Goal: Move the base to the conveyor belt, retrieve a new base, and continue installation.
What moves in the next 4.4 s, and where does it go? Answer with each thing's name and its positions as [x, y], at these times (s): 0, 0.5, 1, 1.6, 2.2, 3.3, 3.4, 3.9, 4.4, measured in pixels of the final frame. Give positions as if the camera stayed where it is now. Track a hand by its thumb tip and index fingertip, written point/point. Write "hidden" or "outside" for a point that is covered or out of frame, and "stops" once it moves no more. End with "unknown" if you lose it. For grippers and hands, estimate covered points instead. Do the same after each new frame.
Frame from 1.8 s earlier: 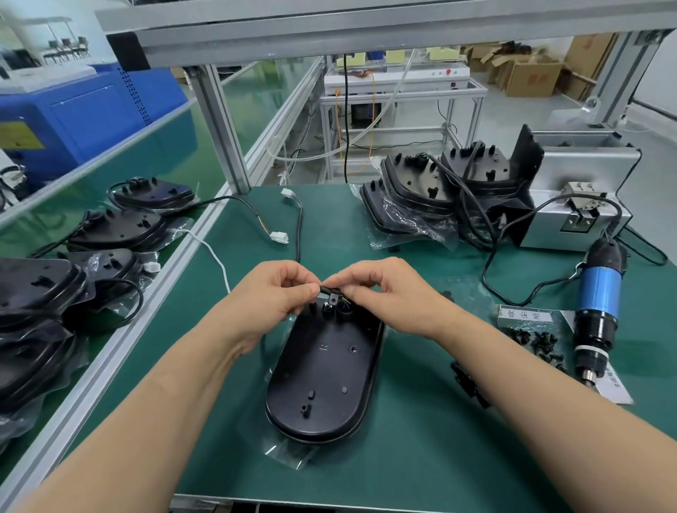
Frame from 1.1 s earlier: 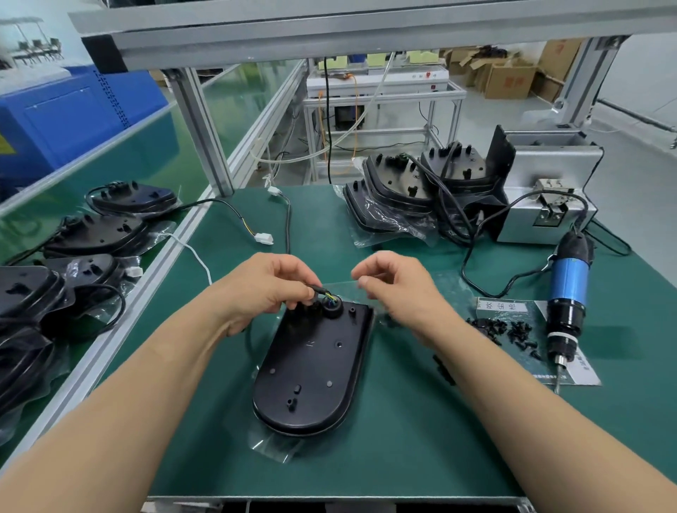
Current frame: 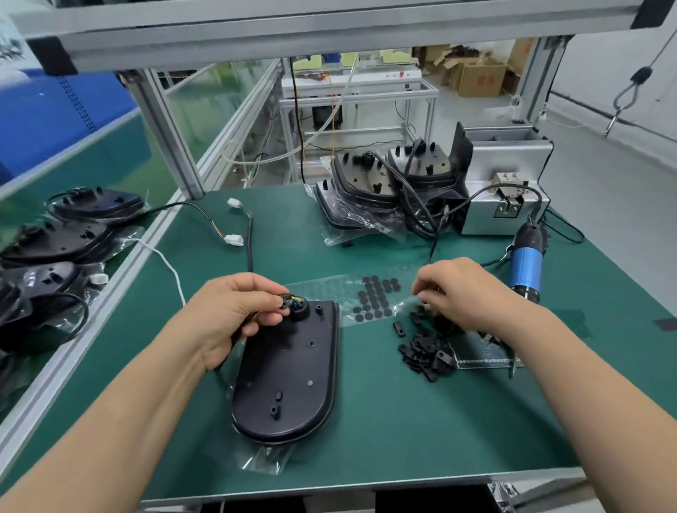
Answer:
small black screw: [419, 299] [312, 284] [286, 288] [280, 303] [276, 304] [276, 302] [277, 301] [279, 303] hidden
left hand: [278, 305]/[283, 296] [276, 304]/[283, 294] [275, 309]/[283, 294] [273, 313]/[282, 301] [268, 321]/[281, 305] [269, 316]/[280, 304] [269, 317]/[278, 303] [271, 316]/[279, 304] [272, 309]/[270, 300]
right hand: [420, 290]/[415, 293] [326, 272]/[310, 287] [288, 289]/[290, 284] [288, 304]/[282, 304] [285, 307]/[279, 310] [285, 305]/[280, 303] [285, 306]/[282, 304] [289, 305]/[284, 306] [283, 303]/[280, 301]

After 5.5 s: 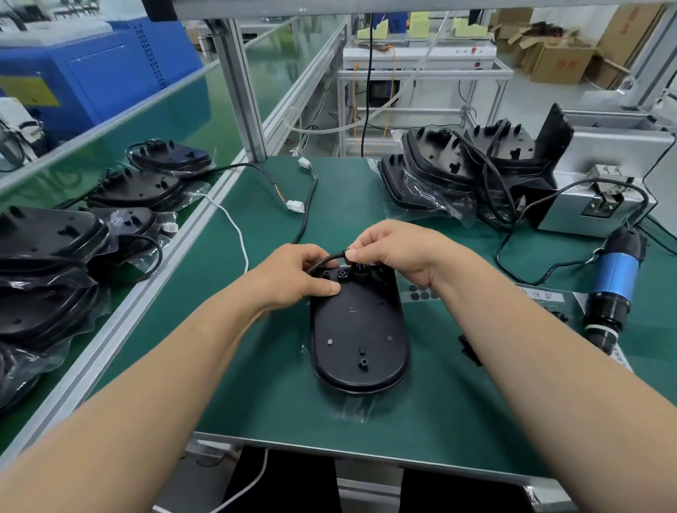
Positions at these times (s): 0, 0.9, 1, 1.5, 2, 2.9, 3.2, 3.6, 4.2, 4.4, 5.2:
black oval base with cable: [358, 327] [364, 324] [364, 324] [359, 328] [360, 331] [363, 333] [364, 334] [367, 335] stops
blue electric screwdriver: [615, 282] [615, 282] [615, 282] [615, 282] [615, 282] [614, 279] [621, 265] [498, 177] [396, 135] [394, 136] [375, 137]
small black cable clamp: [347, 257] [344, 270] [343, 271] hidden hidden hidden hidden hidden [351, 280] stops
left hand: [337, 289]/[337, 271] [332, 286]/[338, 272] [332, 287]/[337, 272] [338, 276]/[339, 270] [340, 283]/[347, 264] stops
right hand: [346, 258]/[350, 262] [344, 270]/[349, 269] [342, 271]/[349, 268] [342, 273]/[351, 268] [342, 274]/[354, 268] [570, 288]/[641, 274] [586, 251]/[609, 258] [517, 125]/[483, 153] [386, 107]/[383, 131] [383, 112]/[379, 133] [347, 116]/[355, 138]

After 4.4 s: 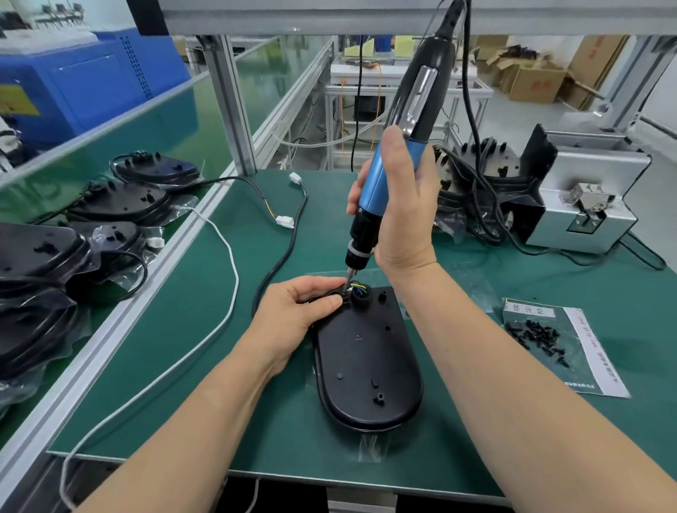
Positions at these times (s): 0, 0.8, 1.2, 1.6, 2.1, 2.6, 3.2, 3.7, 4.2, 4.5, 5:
black oval base with cable: [366, 355] [368, 356] [369, 357] [368, 354] [368, 357] [371, 358] [373, 359] [378, 362] stops
blue electric screwdriver: [395, 158] [377, 159] [376, 158] [365, 164] [354, 169] [433, 156] [577, 265] [586, 268] [587, 280] stops
left hand: [341, 299]/[344, 280] [340, 306]/[345, 281] [335, 291]/[345, 288] [343, 285]/[338, 291] [339, 284]/[328, 291] [341, 289]/[333, 295] [353, 297]/[342, 298] [362, 282]/[344, 292] [446, 282]/[430, 263] [441, 273]/[442, 270] [435, 267]/[445, 251]
right hand: [381, 132]/[376, 152] [345, 136]/[352, 157] [365, 131]/[353, 160] [351, 142]/[336, 159] [330, 148]/[334, 167] [413, 114]/[397, 139] [580, 227]/[582, 250] [566, 253]/[599, 233] [446, 284]/[450, 273] [446, 284]/[449, 263] [446, 276]/[449, 261]

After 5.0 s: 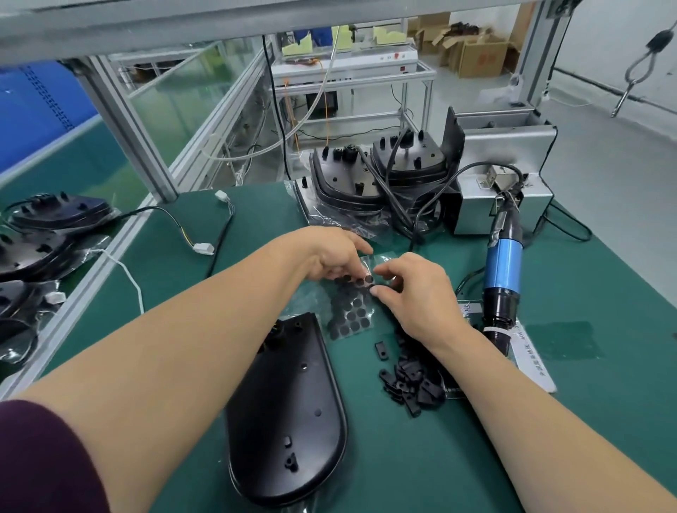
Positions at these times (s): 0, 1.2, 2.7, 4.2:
clear sheet of black round pads: [349, 305] [345, 313] [340, 326] [340, 326]
black round pad: hidden [366, 286] [363, 286] [299, 358]
left hand: [360, 276]/[372, 256] [362, 281]/[369, 270] [355, 272]/[359, 255] [298, 348]/[290, 312]
right hand: [369, 285]/[372, 267] [367, 284]/[375, 288] [364, 283]/[367, 292] [305, 353]/[316, 370]

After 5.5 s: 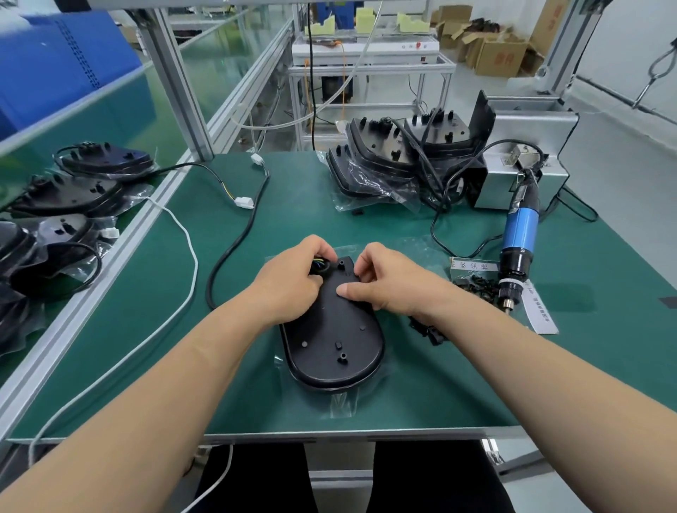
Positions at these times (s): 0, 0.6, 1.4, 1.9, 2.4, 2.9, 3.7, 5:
black oval base with cable: [332, 326] [329, 322] [202, 250] [1, 138] [22, 178] [99, 176] stops
black oval base with cable: [381, 145] [381, 145] [381, 145] [381, 145] [381, 145] [381, 145] [384, 149] [303, 297]
left hand: [314, 274]/[334, 258] [240, 256]/[217, 255] [200, 216]/[199, 195] [1, 116]/[1, 126] [27, 168]/outside [217, 127]/[219, 137] [385, 149]/[376, 158] [272, 194]/[284, 133]
right hand: [333, 292]/[356, 275] [334, 298]/[372, 292] [235, 234]/[238, 222] [96, 174]/[89, 131] [101, 210]/[76, 164] [218, 175]/[216, 145] [414, 163]/[425, 150] [315, 239]/[275, 227]

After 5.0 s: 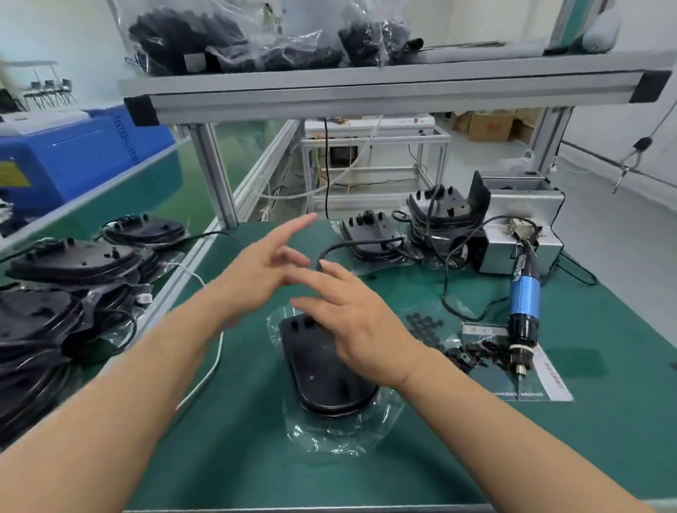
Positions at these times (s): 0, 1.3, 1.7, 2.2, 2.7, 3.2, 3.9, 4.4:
small black cable clamp: hidden hidden hidden [420, 370] [376, 305] [323, 306] [322, 308] [324, 315]
left hand: [300, 270]/[312, 219] [214, 238]/[219, 235] unknown
right hand: [339, 311]/[303, 300] [432, 240]/[440, 217] [420, 277]/[417, 274] [418, 368]/[426, 354] [380, 308]/[380, 305] [323, 298]/[324, 292] [332, 307]/[317, 295] [322, 311]/[327, 306]

